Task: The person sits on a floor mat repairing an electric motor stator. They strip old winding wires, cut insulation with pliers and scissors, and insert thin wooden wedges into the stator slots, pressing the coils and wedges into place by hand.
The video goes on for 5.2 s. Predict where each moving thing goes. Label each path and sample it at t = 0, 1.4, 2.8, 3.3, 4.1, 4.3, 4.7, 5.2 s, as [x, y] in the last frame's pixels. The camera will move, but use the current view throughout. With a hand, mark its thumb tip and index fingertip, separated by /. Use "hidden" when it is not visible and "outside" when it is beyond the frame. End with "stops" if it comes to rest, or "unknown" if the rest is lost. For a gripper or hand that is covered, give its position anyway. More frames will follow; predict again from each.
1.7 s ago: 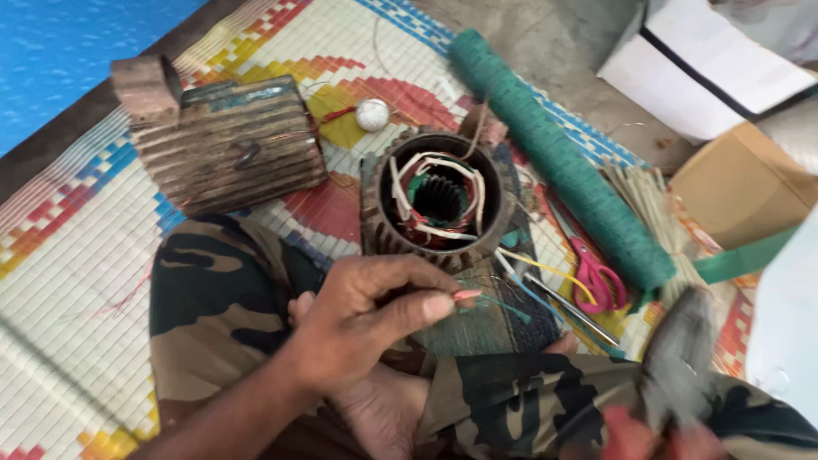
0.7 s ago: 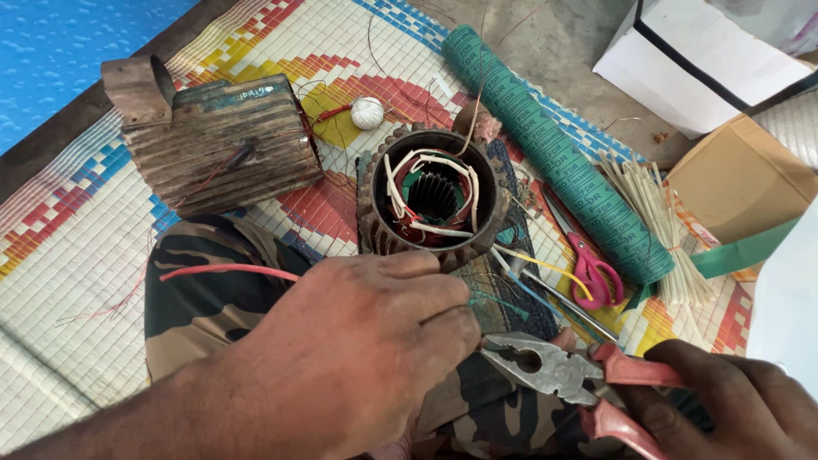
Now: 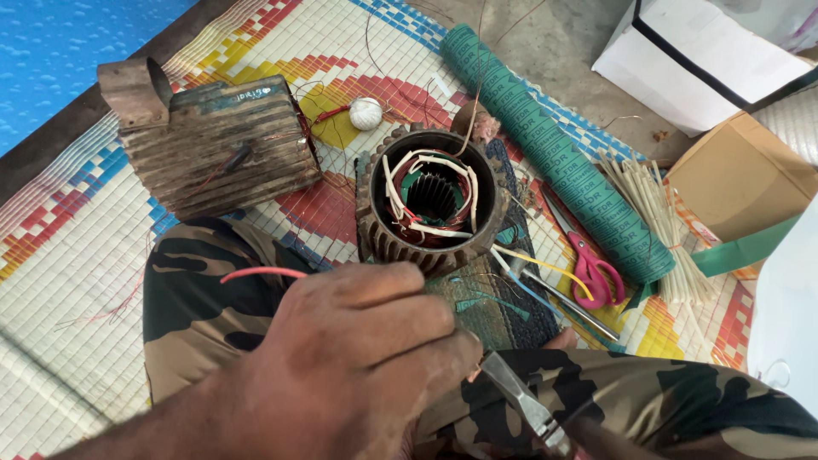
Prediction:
red-handled pliers: [552, 437] [631, 315] [577, 303] [587, 372] [557, 401] [584, 394] [646, 330] [580, 285]
red insulated lead wire: [297, 275] hidden [508, 382] [503, 348] [511, 346] [513, 346] [510, 355] [512, 365]
left hand: [428, 399]/[464, 349] [499, 385]/[494, 363] [492, 384]/[498, 394] [482, 358]/[484, 340] [503, 365]/[499, 351] [502, 353]/[504, 349] [495, 358]/[504, 373] [497, 372]/[504, 372]
right hand: [590, 416]/[579, 392] [516, 387]/[524, 356] [521, 385]/[504, 381] [567, 382]/[595, 313] [566, 400]/[565, 379] [561, 432]/[565, 401] [553, 397]/[553, 356] [534, 347]/[519, 334]

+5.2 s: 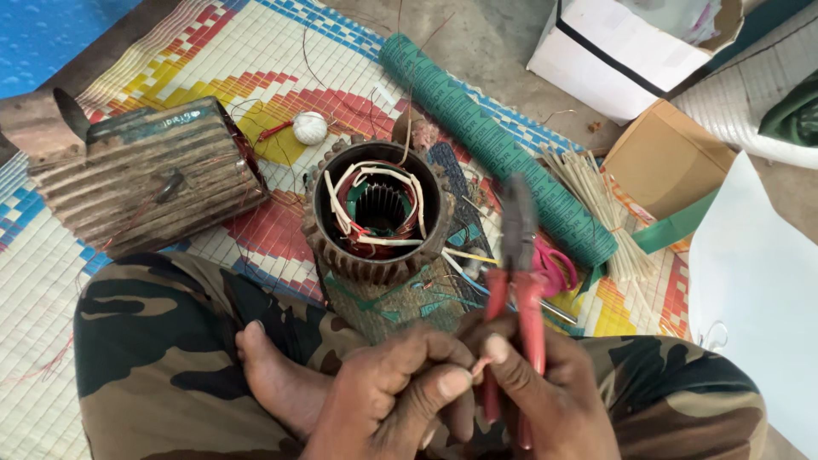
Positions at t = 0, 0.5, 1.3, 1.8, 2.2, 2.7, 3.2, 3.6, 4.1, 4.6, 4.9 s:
red-handled pliers: [516, 287] [531, 368] [544, 298] [473, 317] [484, 314] stops
pink-handled scissors: [544, 253] [544, 253] [544, 253] [544, 253] [558, 248] [570, 244] [518, 320] hidden [535, 455] outside outside
red insulated lead wire: [478, 367] [474, 344] [416, 383] [428, 321] [415, 341] [419, 324] [448, 363] [465, 439] [244, 385] [253, 384] [443, 402]
left hand: [462, 377]/[470, 375] [448, 352]/[466, 345] [432, 337]/[455, 345] [413, 330]/[425, 344] [411, 327]/[413, 335] [414, 341]/[411, 313] [432, 374]/[427, 353] [441, 447]/[437, 428] outside/[429, 444] outside/[440, 436] [414, 424]/[410, 392]
right hand: [498, 345]/[484, 334] [541, 373]/[570, 308] [520, 333]/[536, 326] [474, 329]/[487, 316] [508, 228]/[509, 214] [563, 204]/[555, 206] [552, 273]/[543, 276] outside/[506, 430] outside/[525, 433] [492, 453]/[505, 419] [532, 382]/[526, 370]

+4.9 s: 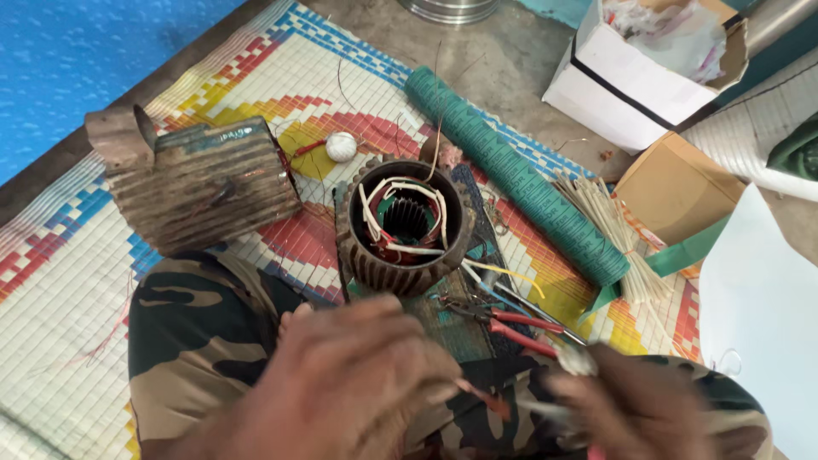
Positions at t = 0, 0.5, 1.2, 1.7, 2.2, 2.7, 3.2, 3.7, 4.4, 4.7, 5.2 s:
pink-handled scissors: [573, 402] [576, 428] [556, 422] [594, 394] [576, 377] [579, 373] [567, 386] [552, 407] [509, 435] [517, 430] [585, 423]
red insulated lead wire: [464, 386] [465, 399] [463, 399] [459, 420] [462, 414] [460, 419] [467, 423] [484, 426] [337, 346] [327, 340] [323, 338]
left hand: [437, 406]/[435, 374] [449, 419]/[454, 386] [455, 415]/[441, 386] [439, 416]/[431, 397] [443, 435]/[433, 414] [448, 446]/[441, 412] [432, 438]/[435, 415] [442, 437]/[431, 410] [461, 420]/[451, 397] [428, 431]/[448, 386] [439, 402]/[429, 385]
right hand: [544, 385]/[538, 376] [559, 383]/[538, 375] [552, 383]/[553, 386] [544, 384]/[535, 355] [534, 450]/[543, 422] [567, 457]/[570, 429] [555, 449]/[548, 417] [537, 441]/[533, 430] [530, 427]/[508, 420] [534, 404]/[522, 402] [552, 379]/[538, 387]

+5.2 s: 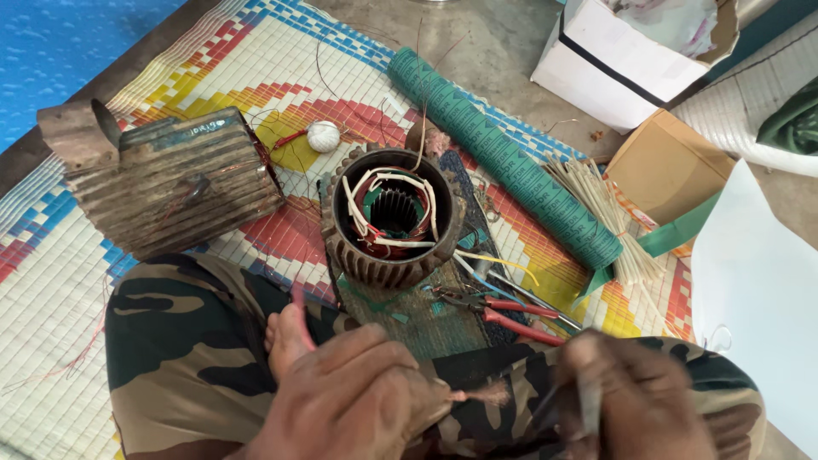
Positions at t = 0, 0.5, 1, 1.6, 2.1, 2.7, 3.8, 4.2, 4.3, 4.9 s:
pink-handled scissors: [585, 415] [551, 375] [497, 350] [486, 346] [524, 309] [547, 320] [547, 341] [563, 377] [517, 386] [518, 417]
red insulated lead wire: [311, 345] [430, 339] [452, 334] [453, 343] [445, 345] [446, 363] [450, 376] [441, 338] [455, 343] [288, 310]
left hand: [435, 404]/[425, 388] [418, 350]/[407, 342] [436, 340]/[428, 322] [441, 345]/[437, 330] [436, 334]/[430, 326] [438, 355]/[425, 340] [439, 374]/[427, 357] [435, 350]/[425, 333] [447, 357]/[433, 334] [410, 383]/[431, 333]
right hand: [548, 368]/[534, 375] [527, 301]/[508, 335] [491, 337]/[483, 332] [462, 354]/[469, 340] [495, 316]/[498, 310] [477, 353]/[492, 322] [501, 361]/[509, 339] [557, 325]/[540, 326] [506, 341]/[498, 331] [501, 348]/[495, 359]

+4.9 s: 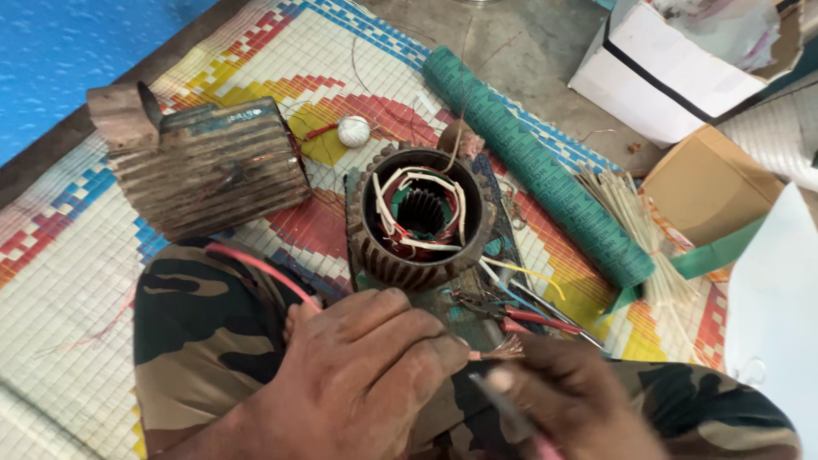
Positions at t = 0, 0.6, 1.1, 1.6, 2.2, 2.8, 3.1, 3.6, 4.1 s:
pink-handled scissors: [530, 432] [503, 440] [556, 411] [540, 361] [540, 368] [549, 372] [629, 389] [595, 421] [580, 422]
red insulated lead wire: [312, 303] [318, 321] [456, 357] [457, 374] [473, 398] [471, 426] [455, 413] [472, 387] [484, 388]
left hand: [427, 388]/[454, 340] [434, 397]/[452, 357] [451, 372]/[440, 348] [440, 381]/[431, 364] [460, 407]/[448, 386] [456, 431]/[446, 406] [442, 411]/[435, 398] [451, 400]/[443, 382] [459, 413]/[456, 379]
right hand: [518, 359]/[510, 369] [494, 369]/[474, 364] [526, 334]/[522, 370] [516, 353]/[520, 361] [513, 401]/[517, 373] [503, 447]/[515, 406] [520, 427]/[536, 389] [560, 371]/[558, 376] [548, 359]/[526, 384]

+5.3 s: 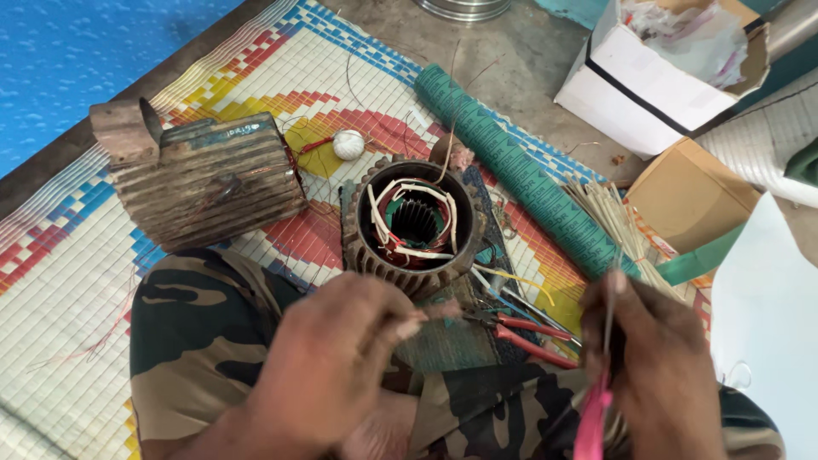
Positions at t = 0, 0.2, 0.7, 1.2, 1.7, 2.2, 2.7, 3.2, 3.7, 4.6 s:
pink-handled scissors: [601, 377] [578, 307] [558, 300] [534, 291] stops
red insulated lead wire: [421, 316] [344, 227] [373, 228] [391, 228] [403, 229] [467, 319] [475, 328] [345, 351] [349, 346] [359, 281]
round finned motor stator with windings: [413, 226] [413, 226] [411, 227] [426, 248] [421, 263] [424, 255] stops
left hand: [404, 323]/[403, 310] [355, 242]/[341, 241] [390, 217]/[355, 200] [405, 222]/[408, 192] [431, 218]/[432, 164] [458, 325]/[458, 314] [468, 332]/[466, 325] [476, 329]/[473, 323] [475, 331]/[470, 324] [461, 332]/[487, 318]
right hand: [618, 277]/[588, 303] [587, 230]/[571, 250] [447, 191]/[458, 173] [452, 262]/[489, 249] [591, 278]/[552, 269] [481, 359]/[477, 340] [487, 362]/[471, 347] [514, 356]/[505, 321] [491, 341]/[495, 327] [494, 347]/[480, 356]

